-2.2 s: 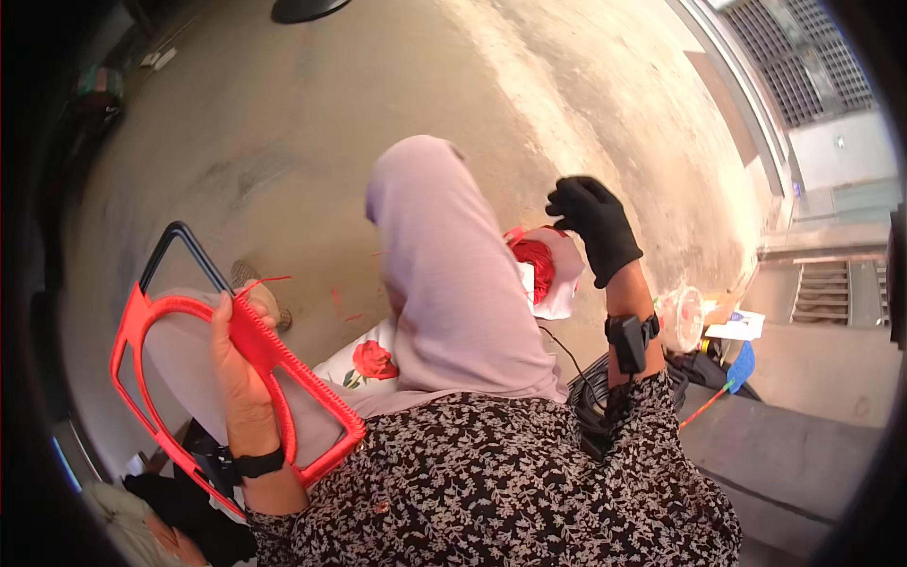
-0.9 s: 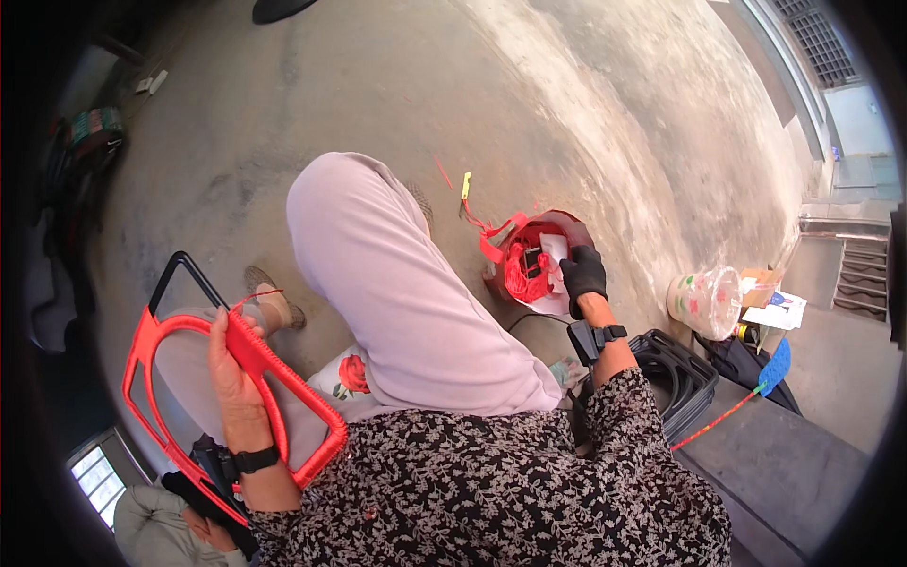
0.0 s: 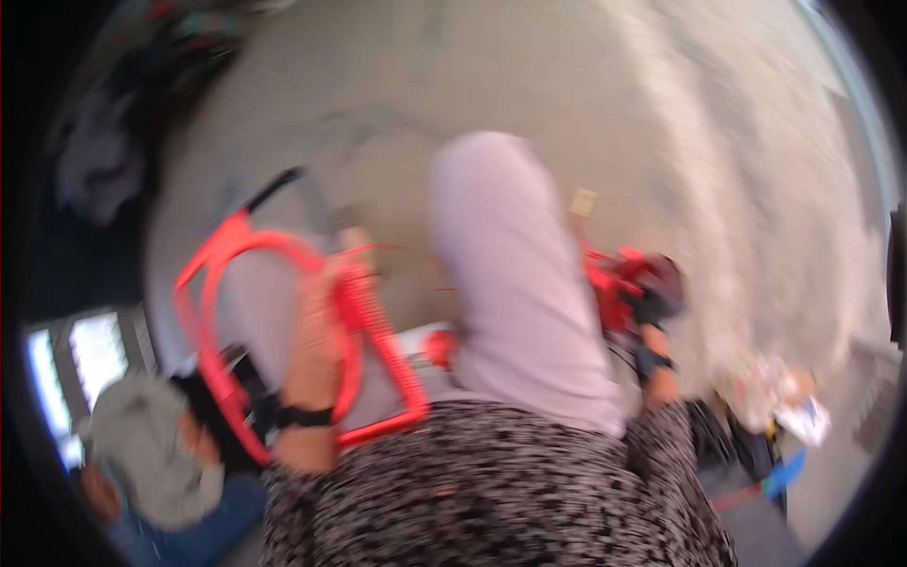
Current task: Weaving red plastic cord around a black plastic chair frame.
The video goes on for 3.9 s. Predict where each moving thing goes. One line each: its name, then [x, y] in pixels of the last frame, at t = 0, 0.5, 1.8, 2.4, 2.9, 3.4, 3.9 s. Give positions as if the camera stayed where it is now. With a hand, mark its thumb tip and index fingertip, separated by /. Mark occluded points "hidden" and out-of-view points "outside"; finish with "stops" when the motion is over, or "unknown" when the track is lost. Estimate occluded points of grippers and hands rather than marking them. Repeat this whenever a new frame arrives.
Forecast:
bundle of red plastic cord: [670, 315] [689, 324] [275, 298] [231, 260] [470, 234] [616, 189] [571, 244]
left hand: [331, 259]/[350, 259] [329, 274]/[347, 269] [338, 292]/[354, 262] [324, 308]/[353, 322] [311, 297]/[341, 295] [259, 283]/[275, 266] [229, 284]/[246, 301]
right hand: [622, 284]/[626, 276] [681, 283]/[673, 288] [332, 259]/[329, 226] [595, 27]/[562, 41] [697, 114]/[676, 124] [693, 132]/[661, 131] [659, 137]/[627, 140]

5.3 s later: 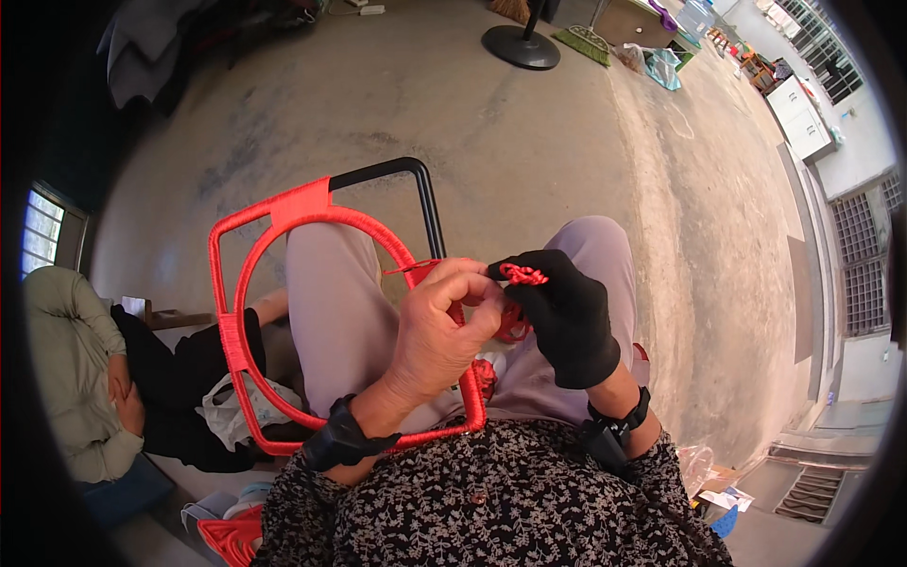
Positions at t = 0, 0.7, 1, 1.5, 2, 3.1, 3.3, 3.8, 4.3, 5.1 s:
bundle of red plastic cord: [519, 295] [659, 257] [648, 278] [634, 238] [596, 251] [635, 272] [610, 280] [562, 284] [557, 279] [543, 283]
left hand: [497, 304]/[495, 303] [432, 254]/[436, 219] [507, 309]/[515, 280] [542, 354]/[551, 350] [550, 340]/[564, 298] [386, 254]/[393, 293] [455, 295]/[454, 275] [517, 315]/[524, 294] [508, 301]/[506, 299] [490, 296]/[483, 291]
right hand: [515, 285]/[512, 267] [694, 240]/[685, 237] [697, 256]/[678, 252] [681, 226]/[664, 216] [611, 241]/[608, 212] [663, 248]/[645, 245] [646, 237]/[627, 237] [588, 238]/[567, 235] [579, 246]/[575, 236] [558, 249]/[563, 235]

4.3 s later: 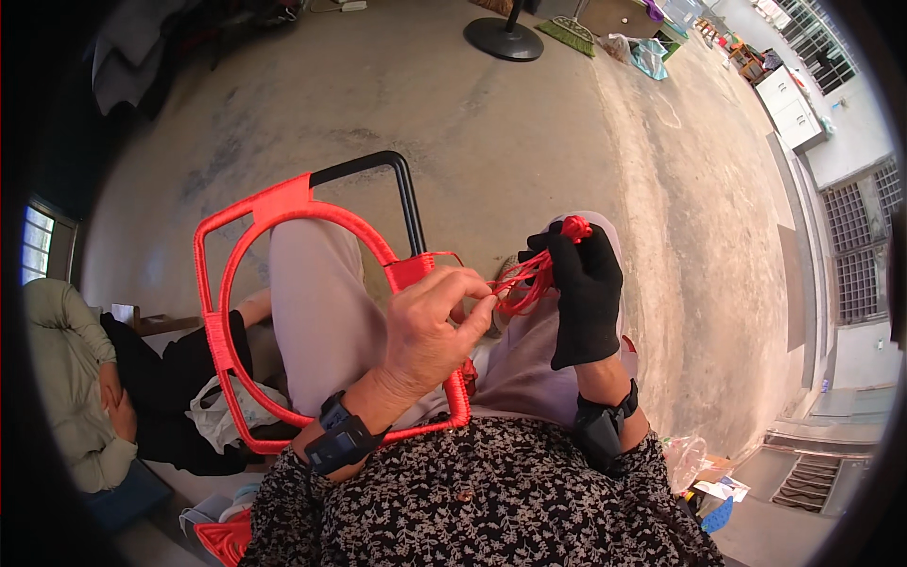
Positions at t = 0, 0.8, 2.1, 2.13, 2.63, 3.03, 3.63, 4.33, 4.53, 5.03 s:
bundle of red plastic cord: [537, 272] [522, 276] [540, 272] [544, 271] [569, 263] [567, 270] [567, 267] [548, 276] [544, 277] [528, 279]
left hand: [486, 296]/[484, 295] [467, 291]/[460, 287] [479, 305]/[474, 294] [481, 311]/[475, 301] [472, 291]/[487, 285] [497, 297]/[506, 262] [469, 280]/[478, 279] [431, 260]/[438, 250] [450, 269]/[446, 244] [487, 294]/[487, 280]
right hand: [559, 238]/[555, 227] [537, 242]/[543, 227] [566, 245]/[572, 229] [573, 241]/[577, 226] [608, 215]/[592, 213] [623, 212]/[594, 207] [614, 215]/[582, 213] [555, 244]/[552, 229] [543, 255]/[547, 233] [521, 267]/[530, 239]

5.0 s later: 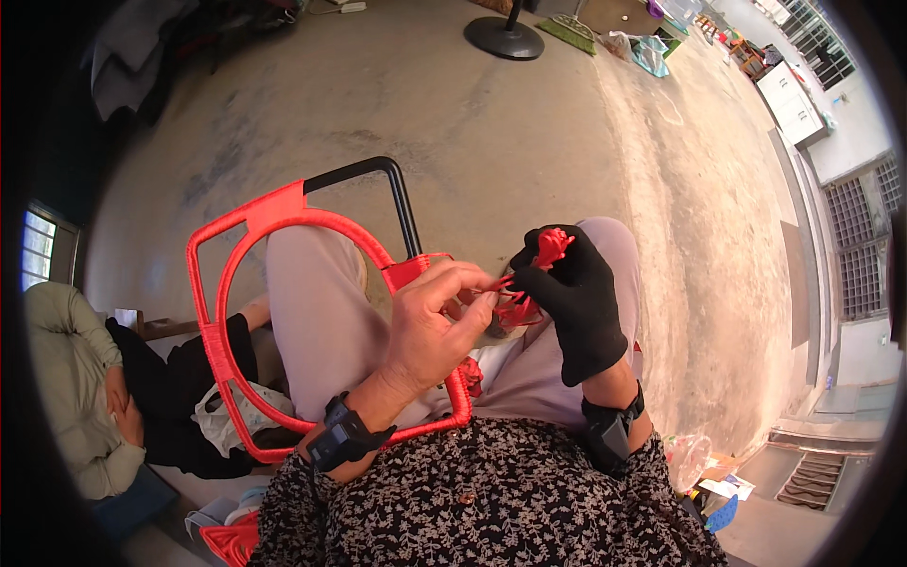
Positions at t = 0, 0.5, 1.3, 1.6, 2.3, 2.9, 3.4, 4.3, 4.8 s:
bundle of red plastic cord: [530, 281] [522, 282] [601, 256] [605, 256] [666, 273] [633, 315] [629, 268] [644, 264] [623, 275]
left hand: [490, 297]/[489, 282] [468, 276]/[474, 278] [353, 238]/[369, 227] [381, 238]/[385, 222] [459, 294]/[457, 293] [521, 317]/[529, 300] [491, 302]/[487, 307] [513, 333]/[509, 330] [499, 320]/[495, 341]
right hand: [523, 269]/[532, 241] [525, 261]/[532, 236] [618, 223]/[615, 212] [630, 231]/[618, 215] [713, 251]/[696, 242] [704, 248]/[679, 239] [673, 243]/[656, 237] [695, 239]/[680, 233] [658, 246]/[643, 244]

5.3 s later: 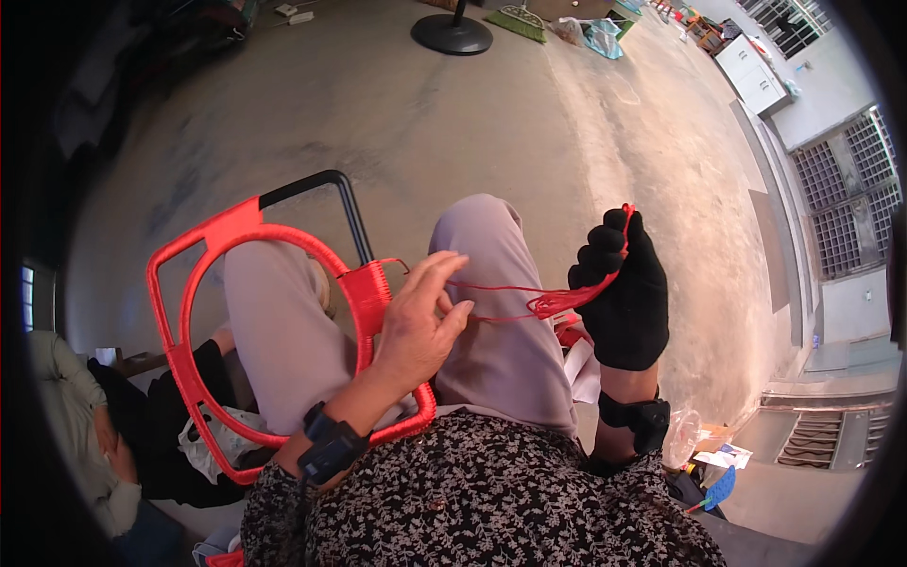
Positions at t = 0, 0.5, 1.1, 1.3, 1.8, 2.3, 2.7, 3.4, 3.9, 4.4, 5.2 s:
black chair frame partly wrapped in red cord: [281, 329] [281, 329] [281, 329] [281, 329] [281, 329] [281, 329] [272, 329] [84, 243] [322, 319] [339, 305] [333, 284]
bundle of red plastic cord: [585, 289] [595, 262] [616, 284] [485, 322] [601, 266] [485, 337] [541, 308] [541, 305] [541, 302] [399, 282] [335, 343]
left hand: [464, 307]/[463, 271] [467, 321]/[464, 325] [437, 335]/[437, 338] [442, 360]/[438, 358] [428, 354]/[428, 356] [397, 338]/[395, 336] [319, 296]/[313, 272] unknown
right hand: [642, 222]/[626, 220] [643, 227]/[629, 221] [637, 260]/[616, 238] [467, 326]/[451, 320] [592, 245]/[583, 243] [468, 342]/[454, 326] [529, 270]/[523, 265] [537, 265]/[532, 259] [535, 257]/[531, 254] [372, 290]/[363, 271] [340, 322]/[313, 313]

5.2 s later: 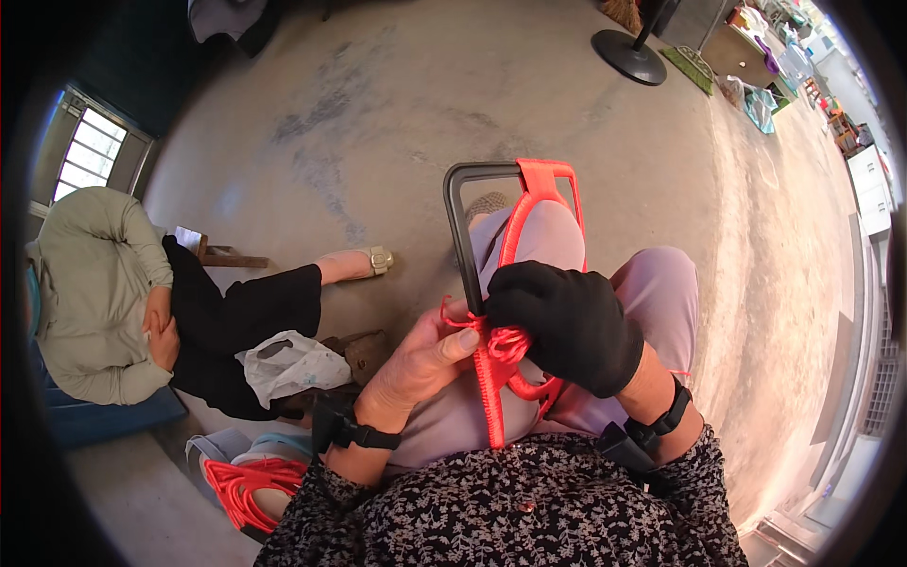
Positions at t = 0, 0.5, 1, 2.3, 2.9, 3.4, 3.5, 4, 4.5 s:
black chair frame partly wrapped in red cord: [522, 283] [513, 293] [515, 301] [527, 297] [528, 299] [524, 301] [521, 300] [529, 294] [667, 301]
bundle of red plastic cord: [510, 344] [533, 335] [536, 332] [486, 368] [481, 374] [518, 363] [523, 364] [669, 359] [697, 394]
left hand: [472, 333]/[500, 303] [471, 338]/[508, 303] [485, 332]/[517, 305] [476, 285]/[446, 309] [459, 294]/[449, 313] [440, 313]/[445, 325] [435, 309]/[447, 318] [474, 391]/[514, 368] [644, 421]/[661, 389]
right hand: [521, 325]/[500, 307] [522, 327]/[513, 302] [530, 337]/[530, 320] [496, 353]/[481, 314] [488, 360]/[480, 316] [498, 371]/[493, 323] [499, 374]/[494, 326] [651, 349]/[617, 349] [718, 365]/[691, 364]

